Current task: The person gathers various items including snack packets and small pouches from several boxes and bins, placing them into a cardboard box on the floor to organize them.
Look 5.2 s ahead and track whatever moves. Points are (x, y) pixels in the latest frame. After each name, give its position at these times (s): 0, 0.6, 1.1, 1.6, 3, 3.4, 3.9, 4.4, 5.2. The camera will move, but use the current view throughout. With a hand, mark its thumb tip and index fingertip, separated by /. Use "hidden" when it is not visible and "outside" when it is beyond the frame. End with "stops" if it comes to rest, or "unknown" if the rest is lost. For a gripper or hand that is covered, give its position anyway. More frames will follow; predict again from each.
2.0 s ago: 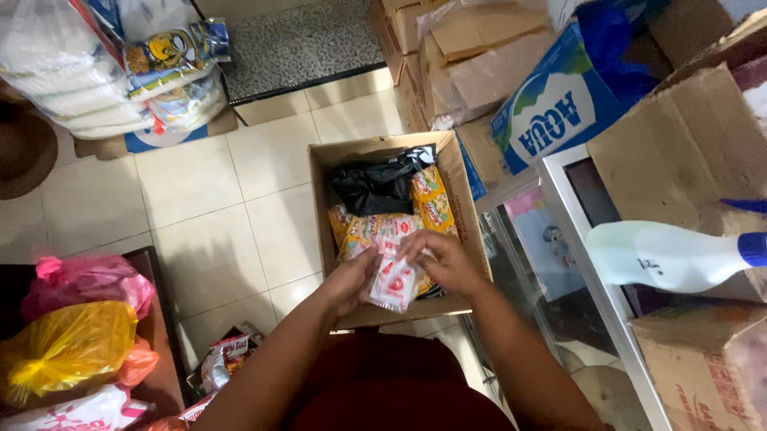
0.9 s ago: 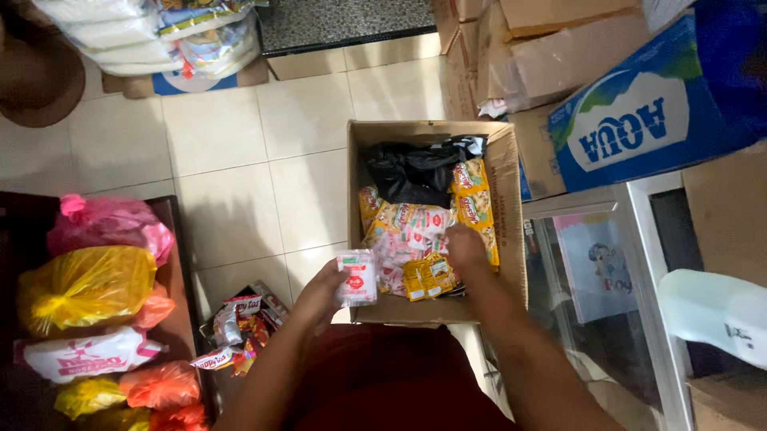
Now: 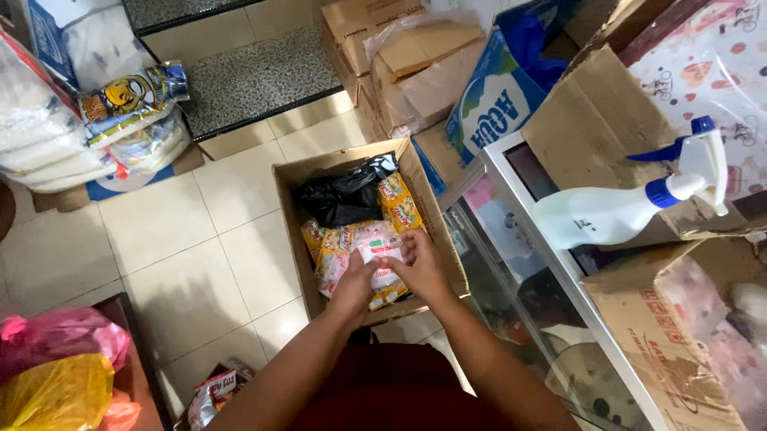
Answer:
stack of white and red sachets: (382, 261) (369, 263) (332, 267) (322, 294) (328, 270) (353, 269) (324, 282) (325, 278) (445, 272)
left hand: (374, 260)/(367, 247) (375, 269)/(350, 233) (336, 262)/(339, 254) (321, 291)/(323, 284) (311, 264)/(330, 263) (333, 252)/(356, 253) (324, 283)/(328, 274) (315, 273)/(327, 270) (437, 263)/(449, 264)
right hand: (385, 262)/(402, 242) (375, 271)/(365, 249) (350, 269)/(354, 262) (386, 244)/(383, 231) (383, 238)/(382, 224) (353, 259)/(338, 245) (375, 245)/(375, 230) (376, 247)/(382, 240) (453, 260)/(458, 222)

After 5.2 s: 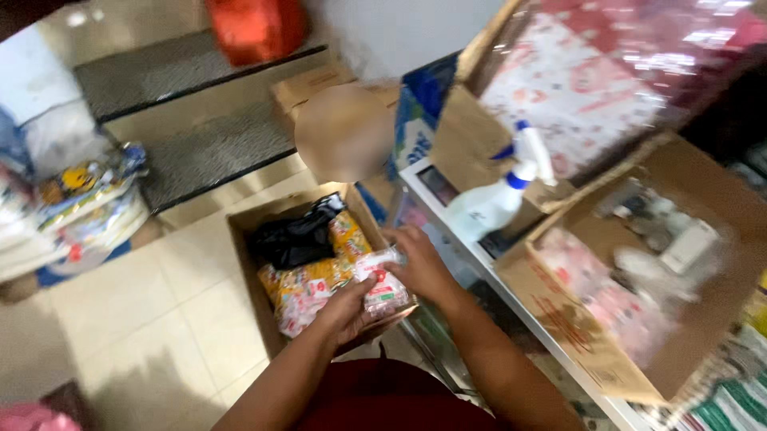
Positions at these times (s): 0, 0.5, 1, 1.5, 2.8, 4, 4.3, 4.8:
stack of white and red sachets: (382, 281) (539, 268) (608, 258) (540, 272) hidden hidden hidden hidden
stack of white and red sachets: hidden hidden hidden hidden hidden (315, 286) (279, 288) (269, 306)
left hand: (374, 274)/(387, 275) (536, 262)/(528, 245) (553, 273)/(565, 226) (532, 295)/(543, 246) (298, 325)/(275, 301) (318, 288)/(315, 288) (282, 289)/(281, 284) (264, 306)/(268, 299)
right hand: (388, 270)/(387, 236) (557, 269)/(575, 238) (614, 265)/(600, 246) (544, 272)/(543, 235) (385, 303)/(381, 284) (320, 288)/(318, 279) (333, 278)/(329, 272) (333, 300)/(333, 291)

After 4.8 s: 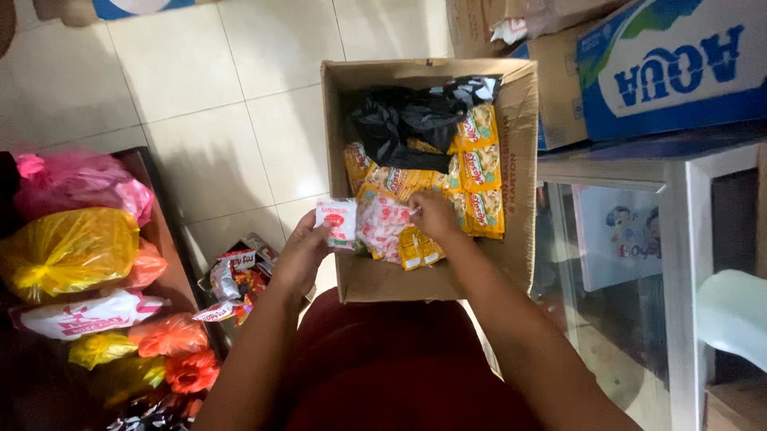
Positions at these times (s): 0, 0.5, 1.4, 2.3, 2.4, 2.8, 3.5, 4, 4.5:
stack of white and red sachets: (336, 223) (342, 227) (533, 323) (370, 257) (362, 263) (356, 258) (504, 296) (573, 352) outside
left hand: (330, 223)/(337, 210) (342, 243)/(339, 212) (525, 319)/(535, 268) (379, 275)/(367, 244) (371, 281)/(356, 251) (363, 278)/(353, 243) (475, 307)/(489, 264) (548, 350)/(577, 322) outside/(702, 413)
right hand: (411, 218)/(415, 208) (435, 218)/(443, 209) (630, 354)/(606, 317) (446, 268)/(442, 256) (439, 263)/(434, 246) (451, 244)/(450, 234) (520, 299)/(521, 277) (576, 352)/(596, 331) outside/(691, 387)

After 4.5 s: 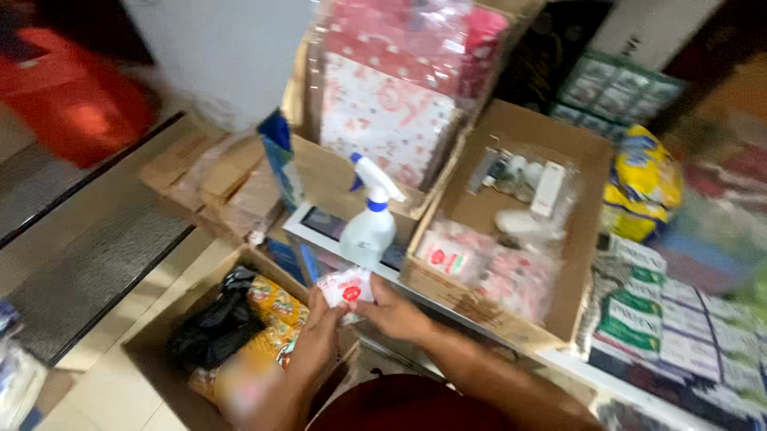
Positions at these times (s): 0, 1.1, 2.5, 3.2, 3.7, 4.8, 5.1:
stack of white and red sachets: (348, 291) (433, 261) (460, 252) stops
stack of white and red sachets: hidden hidden hidden hidden (260, 392) (213, 428) (208, 410)
left hand: (344, 304)/(345, 280) (442, 301)/(432, 264) (232, 428)/(187, 406) outside/(221, 410) (208, 419)/(185, 399) (215, 428)/(211, 418) (215, 413)/(200, 394)
right hand: (349, 305)/(350, 276) (444, 266)/(429, 235) (315, 339)/(306, 330) (273, 387)/(257, 361) (268, 382)/(258, 388) (275, 392)/(275, 391) (266, 355)/(267, 353)

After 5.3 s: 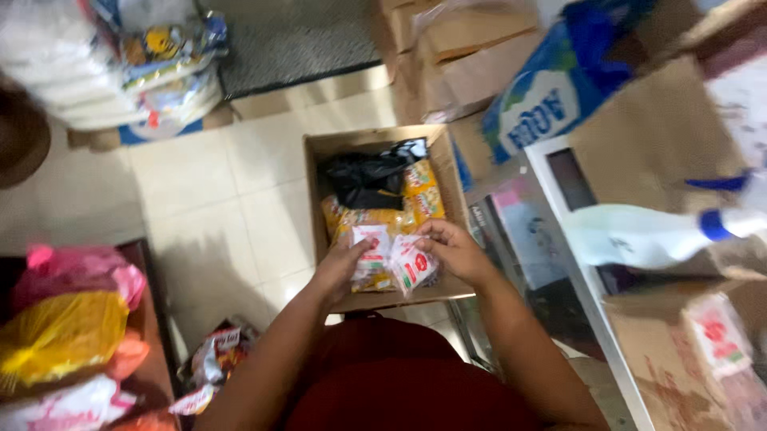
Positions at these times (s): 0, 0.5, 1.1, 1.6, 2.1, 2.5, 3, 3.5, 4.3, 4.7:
stack of white and red sachets: (372, 248) (471, 284) (505, 281) (543, 303) (532, 290) (526, 290) (534, 298) (526, 293) (521, 283) (518, 287)
left hand: (370, 240)/(372, 231) (464, 273)/(468, 255) (497, 278)/(497, 258) (518, 310)/(548, 274) (525, 304)/(536, 260) (488, 288)/(501, 255) (511, 301)/(493, 249) (503, 278)/(517, 277) (516, 303)/(527, 277) (503, 292)/(513, 283)
right hand: (422, 244)/(420, 239) (495, 257)/(511, 228) (527, 296)/(540, 279) (574, 313)/(574, 283) (550, 298)/(548, 277) (581, 310)/(561, 283) (580, 320)/(556, 291) (539, 298)/(533, 282) (541, 282)/(541, 269) (534, 287)/(540, 276)

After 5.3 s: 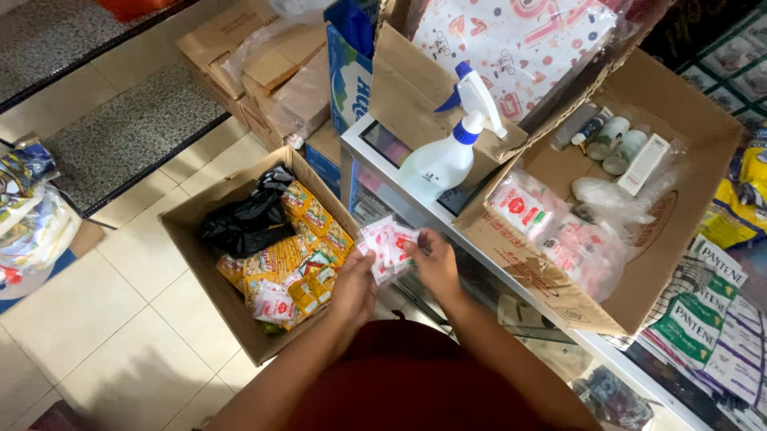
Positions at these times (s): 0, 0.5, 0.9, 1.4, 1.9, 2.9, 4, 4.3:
stack of white and red sachets: (387, 247) (387, 250) (380, 252) (388, 244) (570, 188) (496, 187) (511, 183) (513, 181)
left hand: (372, 253)/(380, 241) (385, 266)/(385, 249) (377, 257)/(376, 243) (383, 254)/(388, 228) (499, 268)/(500, 201) (512, 260)/(516, 228) (532, 237)/(518, 196) (520, 232)/(526, 182)
right hand: (404, 243)/(408, 240) (398, 242)/(402, 234) (386, 252)/(395, 234) (393, 256)/(393, 229) (594, 211)/(575, 180) (501, 191)/(504, 166) (528, 202)/(515, 166) (533, 186)/(521, 157)

